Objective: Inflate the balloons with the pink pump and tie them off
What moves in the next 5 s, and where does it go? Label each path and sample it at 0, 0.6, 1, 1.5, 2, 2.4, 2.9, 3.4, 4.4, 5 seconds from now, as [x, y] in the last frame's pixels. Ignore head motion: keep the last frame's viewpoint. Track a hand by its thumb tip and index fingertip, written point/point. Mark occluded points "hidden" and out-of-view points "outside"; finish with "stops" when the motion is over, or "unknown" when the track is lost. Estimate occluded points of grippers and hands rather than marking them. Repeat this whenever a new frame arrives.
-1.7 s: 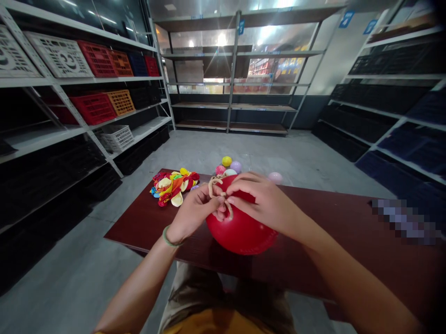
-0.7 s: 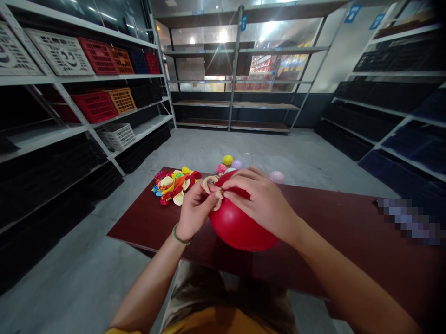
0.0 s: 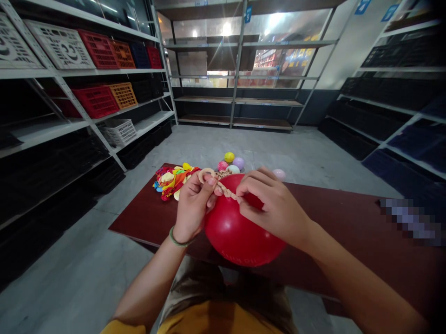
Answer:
red Hello Kitty balloon: [244, 225] [243, 222] [250, 188] [252, 156] [267, 156] [268, 157] [271, 132] [252, 153] hidden hidden
pale yellow balloon: [177, 195] [177, 195] [177, 195] [177, 195] [177, 195] [177, 195] [177, 195] [177, 195] [181, 192] [213, 188]
tan elastic band: [218, 183] [221, 183] [216, 175] [216, 181] [241, 169] [255, 162] [269, 156] hidden hidden hidden
left hand: [216, 178]/[214, 183] [217, 173]/[216, 179] [216, 171]/[212, 176] [213, 174]/[212, 183] [226, 180]/[224, 175] [249, 178]/[234, 151] [254, 155]/[246, 143] [226, 162]/[229, 160] [168, 190]/[171, 189] [214, 200]/[221, 201]
right hand: [245, 195]/[242, 203] [248, 203]/[245, 210] [244, 188]/[239, 178] [274, 184]/[295, 165] [278, 180]/[304, 162] [281, 183]/[305, 155] [284, 157]/[287, 143] [251, 166]/[248, 163] [186, 195]/[183, 197] [215, 177]/[214, 177]

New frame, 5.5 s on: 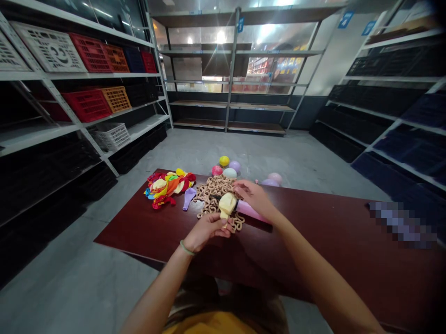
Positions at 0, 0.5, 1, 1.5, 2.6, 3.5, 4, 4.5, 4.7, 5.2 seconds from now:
pale yellow balloon: [227, 204] [205, 200] [198, 192] [194, 192] [162, 166] [168, 165] [178, 184] [172, 175] [181, 178] [156, 166]
pink hand pump: [248, 210] [250, 214] [243, 226] [238, 227] [238, 239] [239, 246] [221, 234] [229, 241] [222, 234] [235, 244]
left hand: [229, 220]/[232, 221] [204, 197]/[207, 194] [197, 189]/[199, 186] [199, 190]/[200, 187] [175, 171]/[180, 178] [183, 172]/[187, 179] [192, 186]/[196, 193] [189, 185]/[192, 192] [198, 190]/[200, 198] [178, 174]/[181, 181]
right hand: [238, 190]/[232, 187] [259, 224]/[249, 206] [251, 241]/[239, 219] [246, 241]/[235, 219] [246, 254]/[244, 229] [247, 262]/[244, 235] [228, 247]/[227, 220] [235, 251]/[234, 226] [227, 246]/[228, 221] [240, 260]/[238, 238]

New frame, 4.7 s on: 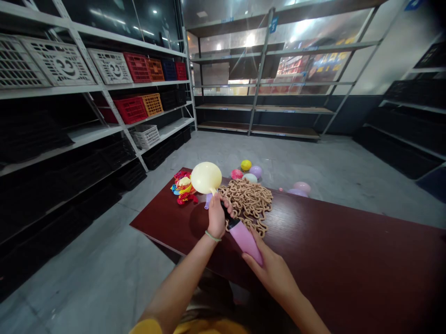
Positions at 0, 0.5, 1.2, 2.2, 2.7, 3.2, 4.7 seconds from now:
pale yellow balloon: [206, 177] [185, 164] [193, 163] [191, 157] [217, 180] [196, 163] [197, 157]
pink hand pump: [243, 238] [256, 252] [256, 249] [257, 256] [244, 241] [258, 257] [260, 258]
left hand: [222, 191]/[223, 199] [204, 173]/[206, 180] [206, 170]/[208, 177] [207, 173]/[208, 180] [222, 189]/[224, 197] [213, 177]/[215, 184] [215, 176]/[217, 183]
right hand: [248, 252]/[250, 227] [261, 269]/[260, 246] [260, 266]/[260, 243] [264, 273]/[263, 249] [249, 257]/[250, 234] [263, 271]/[261, 249] [264, 278]/[263, 251]

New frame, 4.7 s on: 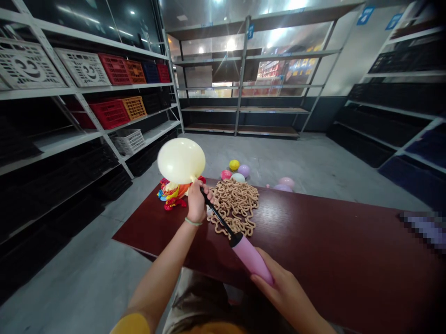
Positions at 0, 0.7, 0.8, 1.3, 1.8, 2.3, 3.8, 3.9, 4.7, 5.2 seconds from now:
pale yellow balloon: [181, 161] [194, 175] [183, 165] [181, 173] [181, 159] [191, 175] [189, 169] [186, 169] [188, 163] [201, 175]
pink hand pump: [249, 256] [232, 241] [237, 247] [237, 245] [242, 254] [235, 239] [252, 260] [250, 258] [253, 261] [239, 244]
left hand: [201, 179]/[203, 186] [203, 185]/[205, 192] [198, 180]/[200, 187] [200, 183]/[203, 191] [198, 176]/[199, 183] [208, 185]/[211, 194] [206, 177]/[209, 185] [206, 177]/[209, 186] [209, 177]/[211, 186] [216, 186]/[217, 195]
right hand: [253, 274]/[251, 248] [236, 256]/[236, 233] [242, 264]/[241, 240] [240, 258]/[239, 237] [246, 271]/[243, 247] [237, 251]/[236, 232] [254, 278]/[250, 254] [253, 275]/[249, 252] [257, 278]/[252, 255] [243, 257]/[240, 237]

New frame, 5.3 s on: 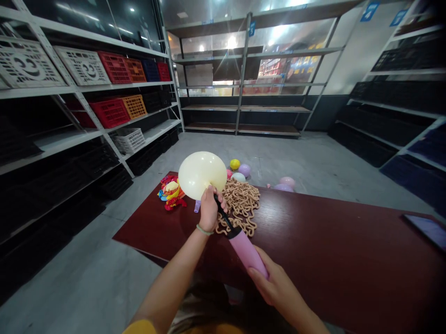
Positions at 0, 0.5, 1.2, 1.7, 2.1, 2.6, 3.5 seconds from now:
pale yellow balloon: [203, 175] [200, 174] [188, 166] [213, 158] [225, 173] [208, 175] [301, 169]
pink hand pump: [245, 250] [249, 253] [273, 247] [259, 209] [262, 212] stops
left hand: [214, 184]/[216, 192] [212, 184]/[215, 192] [206, 177]/[211, 185] [215, 194]/[217, 197] [220, 198]/[221, 203] [219, 200]/[221, 206] [236, 188]/[236, 190]
right hand: [249, 268]/[245, 245] [254, 269]/[248, 249] [275, 260]/[275, 237] [270, 216]/[264, 204] [267, 218]/[265, 204] [265, 218]/[264, 205] [247, 188]/[237, 164]

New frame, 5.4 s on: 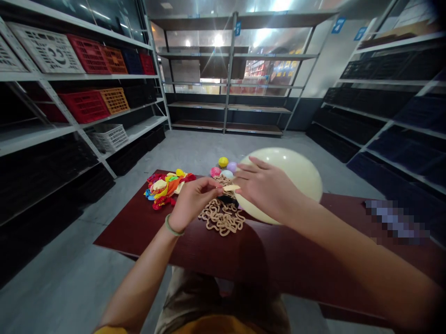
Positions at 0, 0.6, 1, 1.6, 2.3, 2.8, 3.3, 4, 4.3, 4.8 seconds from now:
pale yellow balloon: [282, 182] [190, 169] [176, 155] [223, 163] [268, 217] [253, 231] [257, 223] [250, 184] [246, 177] [244, 184]
tan elastic band: hidden hidden [225, 190] [248, 177] [235, 180] [236, 182] [241, 181] [237, 178] [236, 177] [246, 177]
left hand: [222, 189]/[221, 190] [186, 173]/[183, 174] [183, 174]/[180, 176] [207, 175]/[205, 175] [230, 186]/[232, 186] [233, 185]/[234, 185] [238, 177]/[234, 178] [233, 169]/[231, 168] [230, 169]/[228, 169] [230, 176]/[228, 179]

